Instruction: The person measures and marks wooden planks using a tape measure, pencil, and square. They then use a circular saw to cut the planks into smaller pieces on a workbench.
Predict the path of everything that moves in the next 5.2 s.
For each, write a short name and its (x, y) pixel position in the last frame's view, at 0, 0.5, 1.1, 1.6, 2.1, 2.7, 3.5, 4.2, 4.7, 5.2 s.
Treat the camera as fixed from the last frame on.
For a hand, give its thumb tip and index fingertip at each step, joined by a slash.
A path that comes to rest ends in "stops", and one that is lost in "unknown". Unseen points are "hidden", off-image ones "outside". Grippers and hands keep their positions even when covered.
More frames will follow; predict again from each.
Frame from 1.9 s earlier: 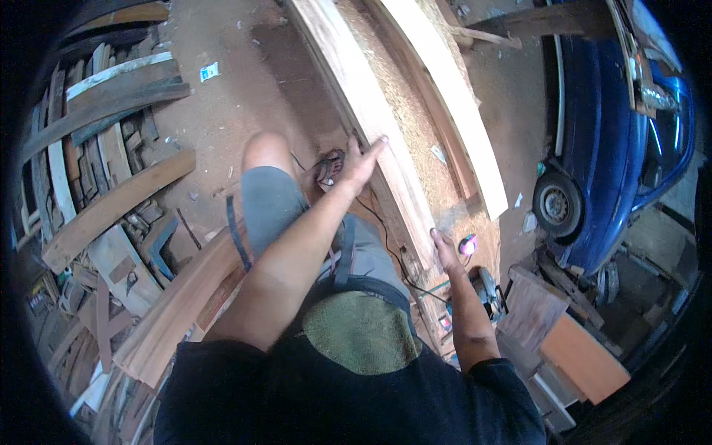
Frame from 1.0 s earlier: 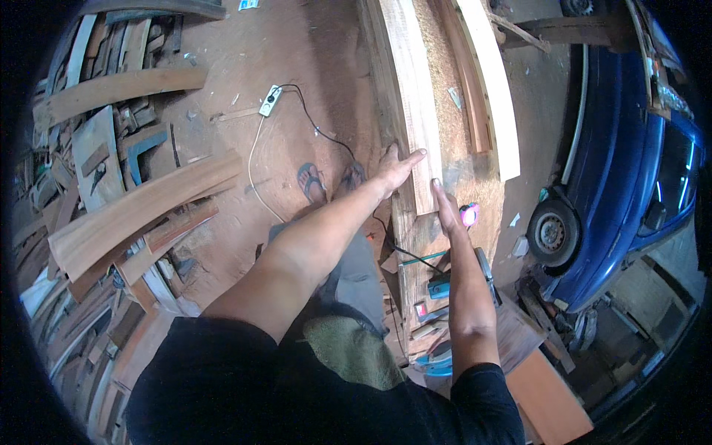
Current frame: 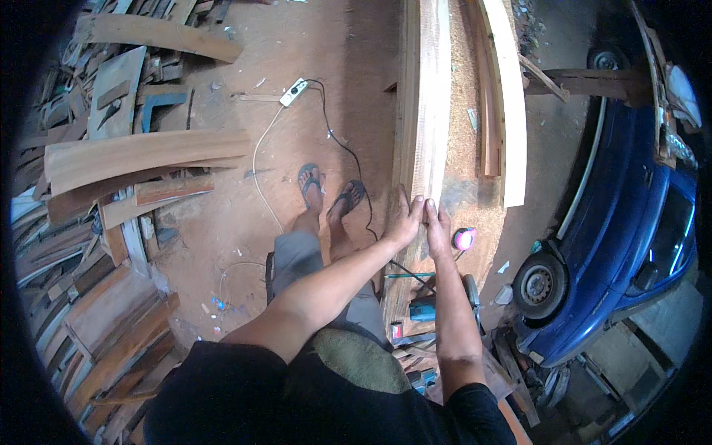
pinkish grained wooden plank: (433, 87) (419, 52) (394, 43) (394, 43) (394, 43) (394, 43) (458, 12) outside stops
metal try square with red-labelled handle: (403, 334) (403, 334) (403, 334) (412, 334) (486, 287) (634, 117) outside outside stops
left hand: (421, 196)/(398, 187) (328, 162)/(324, 157) (224, 73)/(220, 87) (315, 29)/(305, 33) (339, 33)/(322, 29) outside outside outside outside outside
right hand: (429, 203)/(425, 199) (420, 198)/(431, 194) (447, 241)/(453, 245) (421, 332)/(418, 337) (430, 337)/(424, 342) (603, 148)/(592, 153) outside outside stops

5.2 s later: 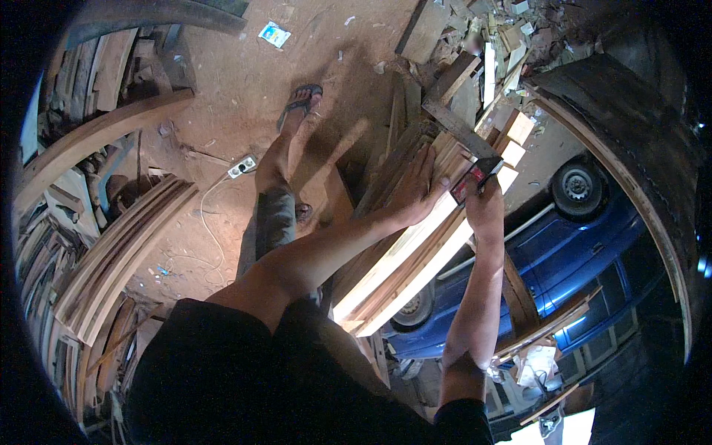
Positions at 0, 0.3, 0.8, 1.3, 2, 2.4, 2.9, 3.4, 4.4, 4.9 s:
metal try square with red-labelled handle: (474, 147) (475, 147) (493, 172) (499, 190) stops
left hand: (448, 180)/(429, 148) (458, 153)/(454, 131) (445, 145)/(449, 136) (441, 141)/(449, 138) (439, 144)/(442, 140) (438, 143)/(440, 139) (442, 146)/(451, 143) (443, 148)/(450, 143) (449, 153)/(455, 149) (455, 157)/(462, 155)
right hand: (473, 175)/(474, 173) (474, 174)/(471, 176) (484, 203)/(483, 194) (477, 230)/(475, 230) (448, 179)/(452, 177) (449, 180)/(453, 176) (432, 178)/(456, 189) (436, 178)/(458, 188) (445, 166)/(474, 172) (439, 170)/(461, 184)

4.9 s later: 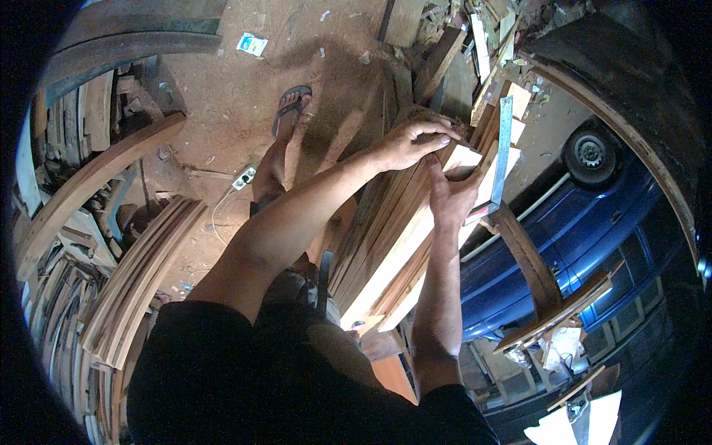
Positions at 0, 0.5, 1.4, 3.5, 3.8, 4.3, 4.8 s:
pinkish grained wooden plank: (412, 236) (407, 240) (383, 233) (371, 250) (372, 248) (369, 243) (373, 235)
left hand: (446, 143)/(454, 140) (452, 157)/(455, 133) (412, 217)/(390, 182) (334, 325)/(325, 308) (334, 327)/(325, 311) (333, 325)/(325, 308) (337, 319)/(326, 299)
right hand: (430, 160)/(457, 171) (432, 160)/(457, 168) (377, 273)/(386, 260) (343, 324)/(338, 315) stops

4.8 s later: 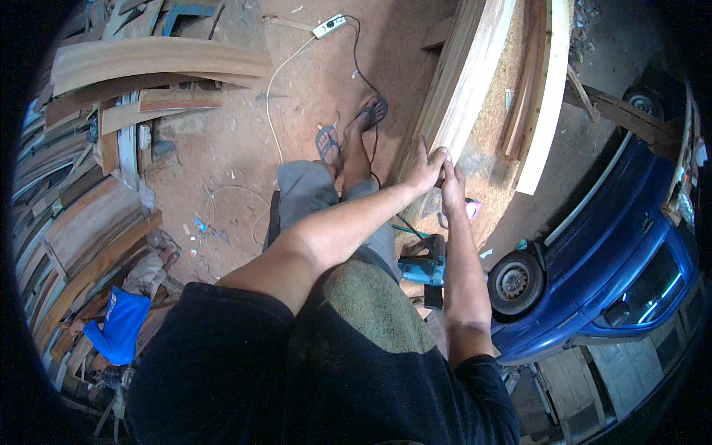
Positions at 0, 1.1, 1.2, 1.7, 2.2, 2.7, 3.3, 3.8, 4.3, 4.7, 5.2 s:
pinkish grained wooden plank: (481, 58) (478, 69) (478, 71) (479, 71) (458, 49) (456, 23) (456, 23) (456, 23) hidden hidden hidden
pale cream wooden plank: (555, 73) (555, 73) (555, 73) (555, 73) (555, 73) (543, 48) (525, 33) (519, 22) (485, 15) (492, 16) (505, 59)
metal try square with red-labelled handle: outside outside outside outside outside outside outside outside outside outside (498, 4)
left hand: (443, 150)/(421, 138) (438, 159)/(423, 148) (437, 159)/(423, 147) (435, 164)/(420, 143) (415, 158)/(406, 144) (222, 92)/(229, 99) outside unknown
right hand: (448, 156)/(441, 156) (444, 158)/(436, 161) (445, 159)/(437, 161) (447, 165)/(439, 167) (435, 157)/(435, 153) (528, 124)/(553, 132) (534, 64)/(558, 77) (523, 62)/(558, 80) (476, 52)/(516, 66) (466, 39)/(505, 54) (473, 52)/(510, 68)

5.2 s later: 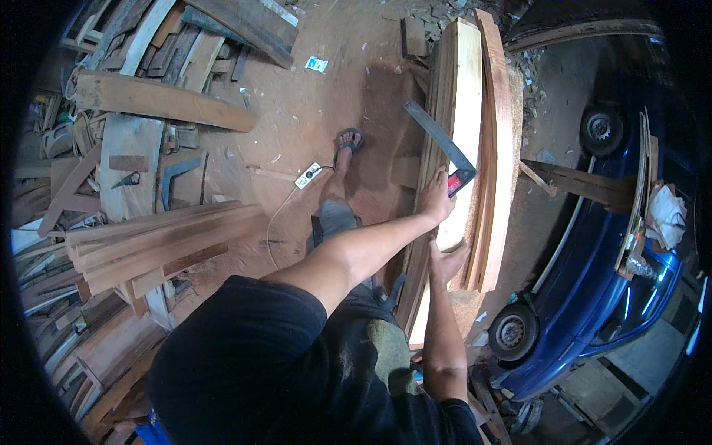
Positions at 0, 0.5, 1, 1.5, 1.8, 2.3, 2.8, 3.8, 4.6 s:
pale cream wooden plank: (462, 195) (460, 201) (460, 201) (460, 201) (460, 202) (450, 207) (419, 171) stops
metal try square with red-labelled handle: (451, 150) (454, 148) (452, 148) (451, 147) (452, 151) (454, 156) (382, 182) (468, 159) (450, 262)
green pencil: (407, 351) (407, 351) (407, 351) (407, 351) (407, 351) (407, 351) (407, 351) (417, 336) (387, 353)
left hand: (454, 196)/(444, 171) (456, 196)/(443, 165) (456, 190)/(446, 163) (455, 191)/(442, 163) (458, 194)/(445, 166) (453, 198)/(443, 167) (401, 223)/(391, 208) (443, 229)/(450, 224) (413, 300)/(429, 307)
right hand: (431, 238)/(462, 237) (430, 235)/(461, 235) (429, 230)/(461, 232) (429, 232)/(462, 231) (429, 233)/(464, 231) (427, 236)/(463, 230) (434, 321)/(446, 323) (411, 330)/(409, 331) (398, 344)/(401, 340)

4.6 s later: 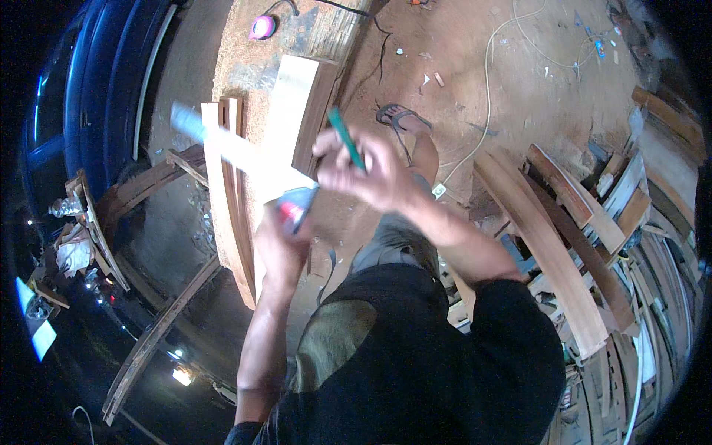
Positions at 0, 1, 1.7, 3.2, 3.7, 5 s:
pale cream wooden plank: (278, 156) (277, 169) (275, 168) (274, 259) (270, 265) (268, 274)
metal try square with red-labelled handle: (267, 169) (487, 145) (468, 136) (244, 224) (226, 263) (226, 271)
green pencil: (347, 140) (504, 180) (489, 168) (235, 233) (213, 281) (227, 289)
left hand: (304, 215)/(283, 201) (308, 137)/(262, 123) (305, 138)/(262, 124) (273, 295)/(290, 295) (273, 284)/(285, 282) (267, 285)/(280, 290)
right hand: (323, 181)/(322, 151) (486, 168)/(490, 164) (472, 157)/(475, 152) (257, 218)/(263, 212) (227, 262)/(232, 258) (234, 271)/(233, 265)

